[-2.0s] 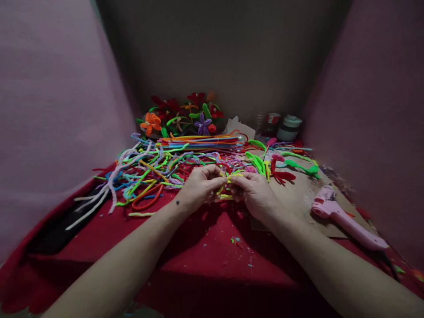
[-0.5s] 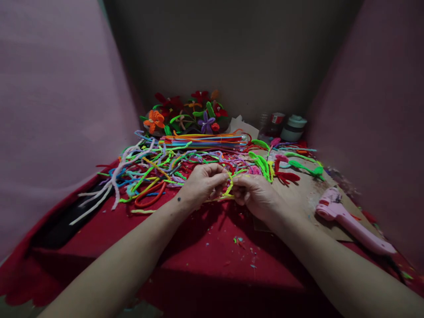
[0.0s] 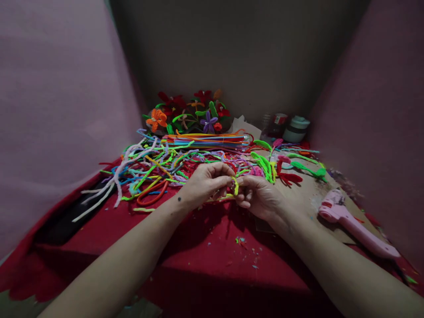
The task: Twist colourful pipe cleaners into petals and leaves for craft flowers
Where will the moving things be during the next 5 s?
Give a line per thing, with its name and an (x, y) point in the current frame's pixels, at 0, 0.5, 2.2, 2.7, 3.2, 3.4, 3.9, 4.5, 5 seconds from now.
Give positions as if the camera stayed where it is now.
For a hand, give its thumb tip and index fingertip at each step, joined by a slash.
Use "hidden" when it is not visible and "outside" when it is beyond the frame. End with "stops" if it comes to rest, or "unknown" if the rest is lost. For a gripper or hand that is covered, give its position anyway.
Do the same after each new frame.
scissors with yellow and red handles: (162, 181) (162, 181) hidden (112, 199) (164, 204) (183, 207) stops
right hand: (239, 185)/(241, 185) (237, 186)/(239, 188) (232, 190)/(237, 196) (231, 191)/(238, 198) (228, 195)/(234, 198) (226, 195)/(234, 199) (225, 197)/(232, 201) stops

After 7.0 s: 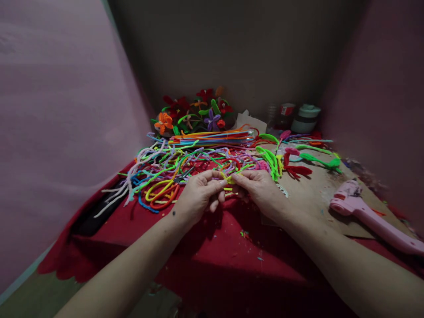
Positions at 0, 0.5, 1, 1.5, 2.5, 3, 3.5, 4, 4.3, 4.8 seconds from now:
small yellow pipe cleaner petal: (230, 178) (230, 180) (231, 172) (230, 167) (225, 173) (226, 171) (229, 170) (234, 172) stops
left hand: (228, 181)/(226, 181) (229, 182)/(224, 186) (228, 176)/(227, 179) (231, 177)/(233, 177) (231, 184)/(229, 188) (232, 181)/(232, 186) (232, 177)/(234, 181) (234, 177)/(237, 178) (234, 176)/(234, 177) (225, 184)/(231, 178)
right hand: (232, 174)/(237, 191) (230, 178)/(235, 193) (236, 174)/(231, 173) (234, 174)/(234, 175) (232, 180)/(228, 180) (235, 179)/(231, 181) (235, 176)/(233, 178) (239, 175)/(237, 179) (238, 174)/(241, 179) (236, 177)/(233, 181)

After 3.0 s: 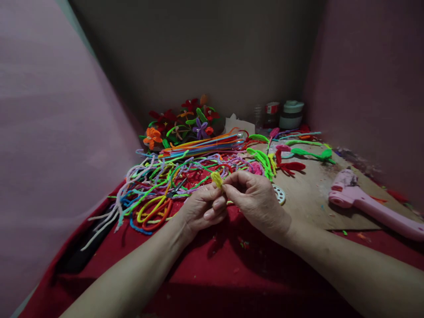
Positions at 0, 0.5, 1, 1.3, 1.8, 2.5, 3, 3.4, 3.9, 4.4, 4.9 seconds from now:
small yellow pipe cleaner petal: (217, 179) (220, 178) (224, 179) (225, 177) (224, 178) (226, 178) (224, 180) (221, 182) (224, 201) (223, 207) (226, 214)
scissors with yellow and red handles: (165, 197) (165, 197) (165, 197) (165, 197) (165, 197) (165, 197) (163, 199) (157, 189) (181, 213) (184, 217) (185, 218)
left hand: (224, 189)/(225, 195) (224, 184)/(226, 188) (226, 184)/(229, 185) (225, 183)/(226, 184) (217, 194)/(221, 186) (159, 206)/(160, 202) (151, 214)/(152, 216) (154, 210)/(152, 212) (170, 216)/(169, 228) (166, 223)/(170, 232) (162, 226)/(177, 218)
right hand: (226, 187)/(222, 189) (226, 183)/(224, 186) (229, 182)/(228, 186) (229, 181)/(232, 186) (226, 185)/(223, 189) (226, 186)/(227, 186) (225, 190)/(229, 186) (226, 189)/(231, 188) (231, 202)/(235, 203) (229, 206)/(236, 209) (233, 212)/(237, 214)

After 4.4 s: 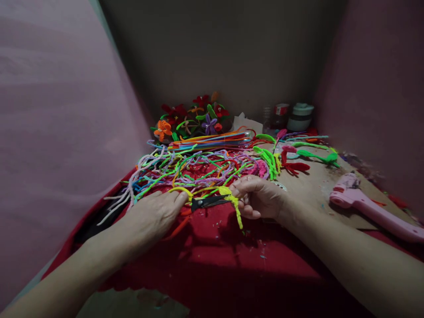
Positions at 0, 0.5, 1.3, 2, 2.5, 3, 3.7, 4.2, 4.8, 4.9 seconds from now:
small yellow pipe cleaner petal: (229, 195) (231, 202) (230, 192) (227, 173) (236, 166) (239, 165) (241, 170) stops
scissors with yellow and red handles: (191, 203) (191, 204) (187, 211) (209, 203) stops
left hand: (175, 207)/(178, 215) (171, 209)/(184, 204) (172, 211)/(177, 214) (225, 186)/(225, 188) (233, 176)/(234, 180) (232, 173)/(231, 170) (234, 174)/(230, 178) (232, 180)/(231, 184) stops
right hand: (235, 194)/(240, 199) (238, 200)/(242, 203) (236, 191)/(238, 193) (230, 179)/(232, 180) (238, 174)/(235, 164) (234, 170)/(235, 170) (232, 170)/(235, 178) (234, 174)/(237, 182) (234, 174)/(239, 183) (235, 174)/(241, 184)

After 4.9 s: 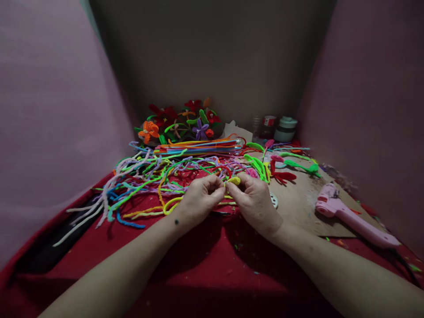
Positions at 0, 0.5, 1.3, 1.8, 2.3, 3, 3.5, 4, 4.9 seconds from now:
small yellow pipe cleaner petal: (233, 181) (232, 179) (231, 185) (258, 149) (261, 160) (261, 160) (261, 160) (261, 160) hidden
long yellow pipe cleaner: hidden hidden hidden hidden (225, 194) (214, 183) (212, 176) (214, 190) (217, 204)
left hand: (226, 190)/(222, 196) (227, 189)/(229, 184) (226, 193)/(224, 206) (263, 159)/(257, 165) (240, 148)/(237, 150) (203, 184)/(201, 189) (198, 175)/(198, 176) (202, 195)/(201, 197) (201, 202)/(201, 209)
right hand: (230, 184)/(235, 195) (230, 181)/(236, 188) (227, 185)/(232, 194) (219, 203)/(235, 219) (216, 215)/(234, 226) (219, 198)/(222, 209) (218, 205)/(211, 206) (232, 177)/(226, 180) (236, 169)/(221, 173)

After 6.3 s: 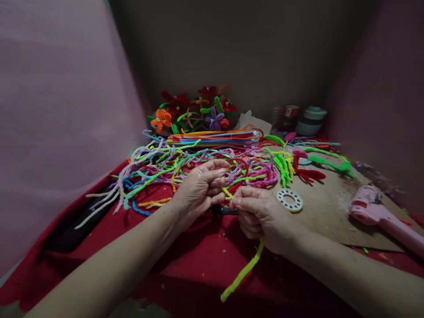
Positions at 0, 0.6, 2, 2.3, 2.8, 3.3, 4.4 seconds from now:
long yellow pipe cleaner: (255, 256) (260, 250) (271, 240) stops
left hand: (227, 172)/(226, 166) (232, 191)/(247, 180) (236, 195)/(238, 194) (233, 200)/(235, 199) (232, 199)/(233, 202) (234, 196)/(238, 196) (233, 198)/(232, 205)
right hand: (231, 201)/(241, 207) (245, 189)/(259, 198) (244, 194)/(255, 196) (243, 196)/(254, 200) (245, 201)/(247, 211) (242, 195)/(254, 199) (241, 196)/(251, 201)

